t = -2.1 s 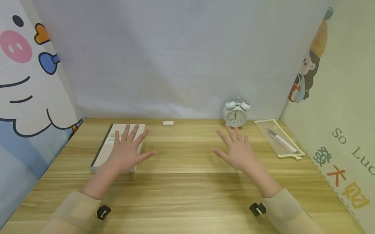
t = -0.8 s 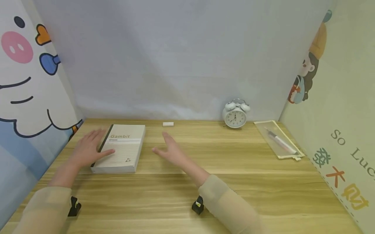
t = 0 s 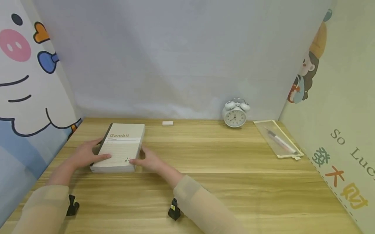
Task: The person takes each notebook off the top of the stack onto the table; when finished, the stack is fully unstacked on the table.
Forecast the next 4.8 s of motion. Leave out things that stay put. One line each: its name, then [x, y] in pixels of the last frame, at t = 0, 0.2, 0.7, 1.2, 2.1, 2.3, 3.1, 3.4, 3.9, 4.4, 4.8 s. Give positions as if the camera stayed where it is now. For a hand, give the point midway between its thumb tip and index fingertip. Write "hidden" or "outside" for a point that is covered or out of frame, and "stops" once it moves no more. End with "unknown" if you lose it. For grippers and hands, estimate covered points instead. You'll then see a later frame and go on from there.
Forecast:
beige Gambit notebook: [120, 144] [119, 144] [120, 144] [123, 142] [144, 132] [151, 133] [163, 144] [164, 147] [164, 148] stops
left hand: [110, 145] [110, 145] [110, 145] [111, 141] [130, 133] [136, 134] [148, 146] [150, 149] [151, 152] [151, 153] [142, 145]
right hand: [135, 150] [135, 151] [136, 151] [138, 149] [160, 136] [166, 136] [175, 150] [177, 152] [177, 153] [177, 154] [170, 150]

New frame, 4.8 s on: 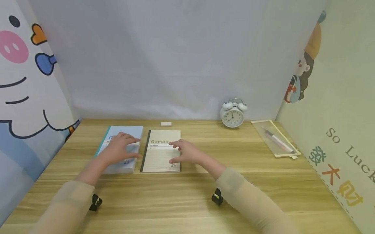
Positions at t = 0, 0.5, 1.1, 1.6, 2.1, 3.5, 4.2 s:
light blue Gambit notebook: [119, 147] [119, 147] [119, 147] [120, 146] [120, 146] [135, 134] [153, 124]
left hand: [140, 146] [121, 142] [108, 144] [108, 146] [108, 146] [122, 134] [138, 126]
right hand: [168, 151] [151, 151] [139, 148] [135, 151] [135, 152] [151, 141] [170, 132]

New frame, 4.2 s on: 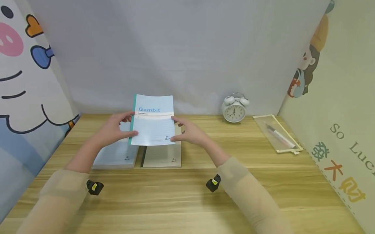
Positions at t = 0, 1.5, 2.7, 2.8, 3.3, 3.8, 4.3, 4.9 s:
light blue Gambit notebook: [153, 120] [203, 134] [203, 145] stops
left hand: [138, 122] [185, 137] [187, 148] [187, 148] [188, 149] [178, 145] [152, 137] [116, 135]
right hand: [170, 127] [215, 139] [214, 152] [214, 152] [214, 151] [207, 141] [195, 131] [169, 129]

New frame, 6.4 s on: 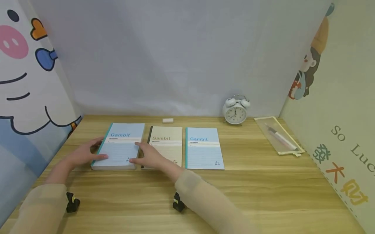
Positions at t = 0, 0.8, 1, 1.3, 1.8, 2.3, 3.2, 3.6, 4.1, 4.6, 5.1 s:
light blue Gambit notebook: [120, 144] [120, 144] [120, 143] [120, 143] [118, 146] [130, 140] [140, 130] [148, 124] [161, 115] [179, 110] [201, 110]
left hand: [109, 145] [110, 145] [110, 145] [110, 145] [115, 139] [113, 143] [125, 136] [131, 131] [143, 121] [159, 117] [180, 117]
right hand: [133, 149] [134, 150] [134, 150] [135, 149] [135, 149] [144, 143] [156, 135] [164, 130] [177, 124] [194, 122] [215, 122]

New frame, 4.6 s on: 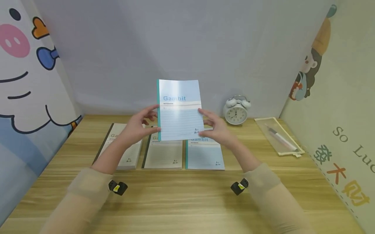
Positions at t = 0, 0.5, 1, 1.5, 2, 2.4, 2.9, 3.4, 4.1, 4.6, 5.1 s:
light blue Gambit notebook: [180, 110] [202, 110] [225, 116] [243, 128] [250, 138] [247, 146] [246, 147] stops
left hand: [160, 116] [181, 117] [203, 122] [220, 132] [228, 140] [228, 146] [228, 149] [228, 149] [219, 138] [198, 126] [168, 119]
right hand: [195, 122] [216, 122] [238, 127] [254, 136] [259, 144] [256, 150] [254, 152] [254, 152] [238, 133] [219, 122] [196, 114]

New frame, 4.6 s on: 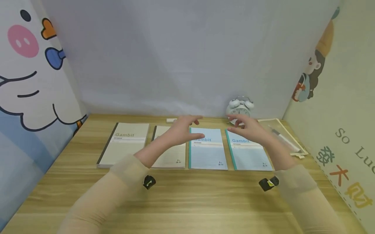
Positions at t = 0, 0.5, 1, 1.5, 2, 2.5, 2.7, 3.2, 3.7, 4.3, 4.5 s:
beige Gambit notebook: [124, 143] [124, 143] [124, 143] [124, 143] [124, 143] [125, 143] [125, 143] [125, 144] [125, 144] [123, 147] [122, 151]
left hand: [201, 126] [172, 118] [136, 120] [120, 130] [114, 140] [115, 143] [114, 143] [115, 145] [115, 144] [112, 141] [112, 145]
right hand: [222, 122] [200, 114] [176, 119] [154, 136] [142, 149] [138, 150] [138, 150] [139, 150] [142, 151] [139, 148] [139, 153]

